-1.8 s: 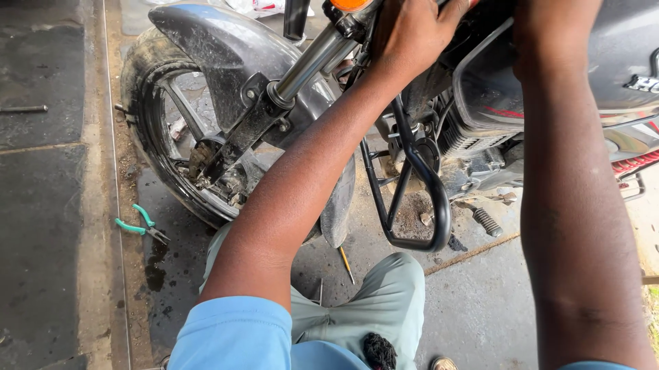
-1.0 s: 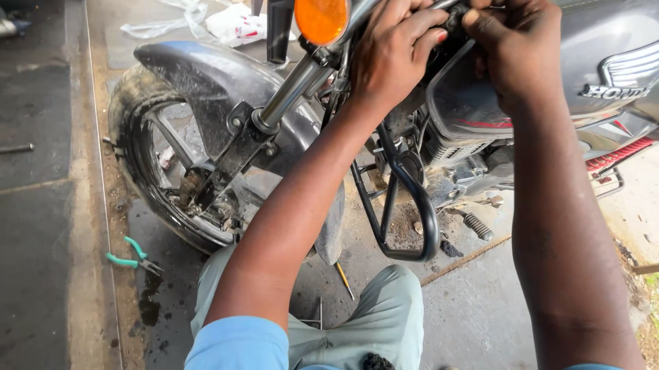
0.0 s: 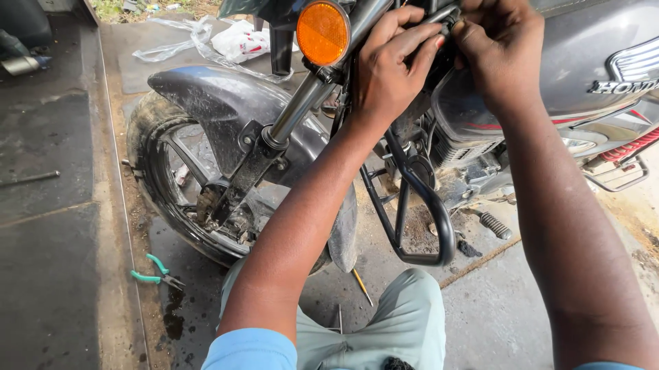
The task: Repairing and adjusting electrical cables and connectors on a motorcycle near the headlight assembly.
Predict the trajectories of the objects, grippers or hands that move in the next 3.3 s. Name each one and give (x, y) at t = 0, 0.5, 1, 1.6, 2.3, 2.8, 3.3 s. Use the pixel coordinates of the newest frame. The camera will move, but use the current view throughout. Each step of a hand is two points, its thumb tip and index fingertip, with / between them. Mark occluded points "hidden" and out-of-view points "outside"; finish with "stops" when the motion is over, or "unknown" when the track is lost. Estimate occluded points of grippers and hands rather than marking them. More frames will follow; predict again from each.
black sleeved cable bundle: (439, 15) (450, 13) (468, 9) (436, 15) (441, 18) (427, 14) hidden
left hand: (439, 35)/(437, 20) (451, 27)/(439, 23) (432, 55)/(426, 58) (420, 30)/(422, 17) (431, 39)/(427, 24) (431, 46)/(431, 29) (429, 43)/(432, 22)
right hand: (460, 26)/(461, 35) (460, 21)/(464, 27) outside/(507, 11) (456, 21)/(471, 19) (564, 57)/(569, 47) (477, 34)/(475, 16) (465, 40)/(477, 34)

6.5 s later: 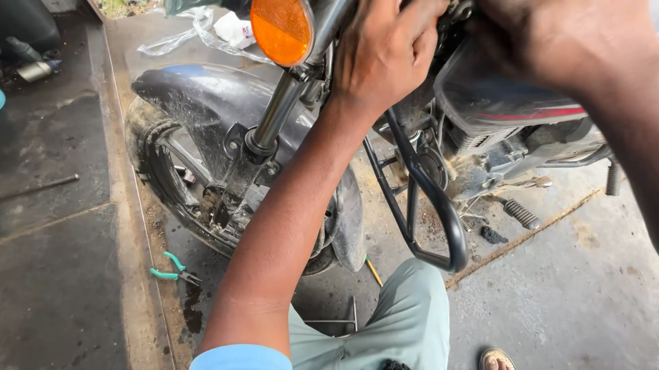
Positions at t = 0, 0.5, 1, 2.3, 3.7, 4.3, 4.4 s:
black tape strip: hidden hidden hidden hidden (453, 58) (444, 63) (433, 97)
left hand: (436, 7)/outside (427, 9)/outside outside outside outside outside outside
right hand: (479, 31)/(493, 8) (482, 21)/(497, 12) (492, 35)/(511, 37) outside (476, 1)/outside (461, 5)/outside outside

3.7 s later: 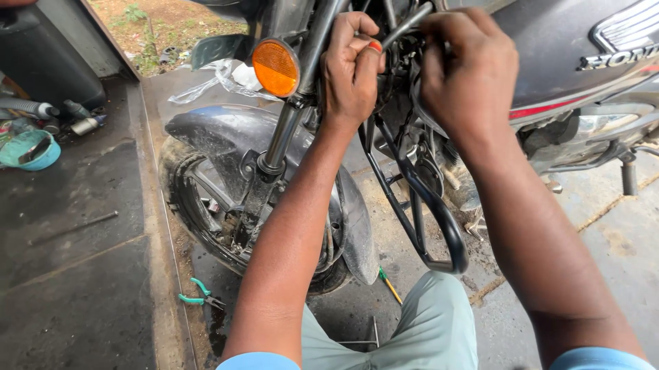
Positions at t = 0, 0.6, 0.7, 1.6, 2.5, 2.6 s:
black sleeved cable bundle: (402, 29) (403, 28) (400, 28) (381, 46) (402, 31) (401, 30)
black tape strip: (414, 87) (412, 92) (407, 120) (442, 56) (401, 91) (407, 94)
left hand: (370, 44)/(372, 30) (374, 42)/(381, 20) (377, 43)/(379, 21) (390, 51)/(383, 42) (387, 48)/(385, 13) (382, 58)/(383, 1)
right hand: (424, 44)/(416, 32) (418, 47)/(428, 22) (448, 28)/(454, 12) (498, 67)/(508, 51) (389, 103)/(398, 89) (392, 105)/(411, 74)

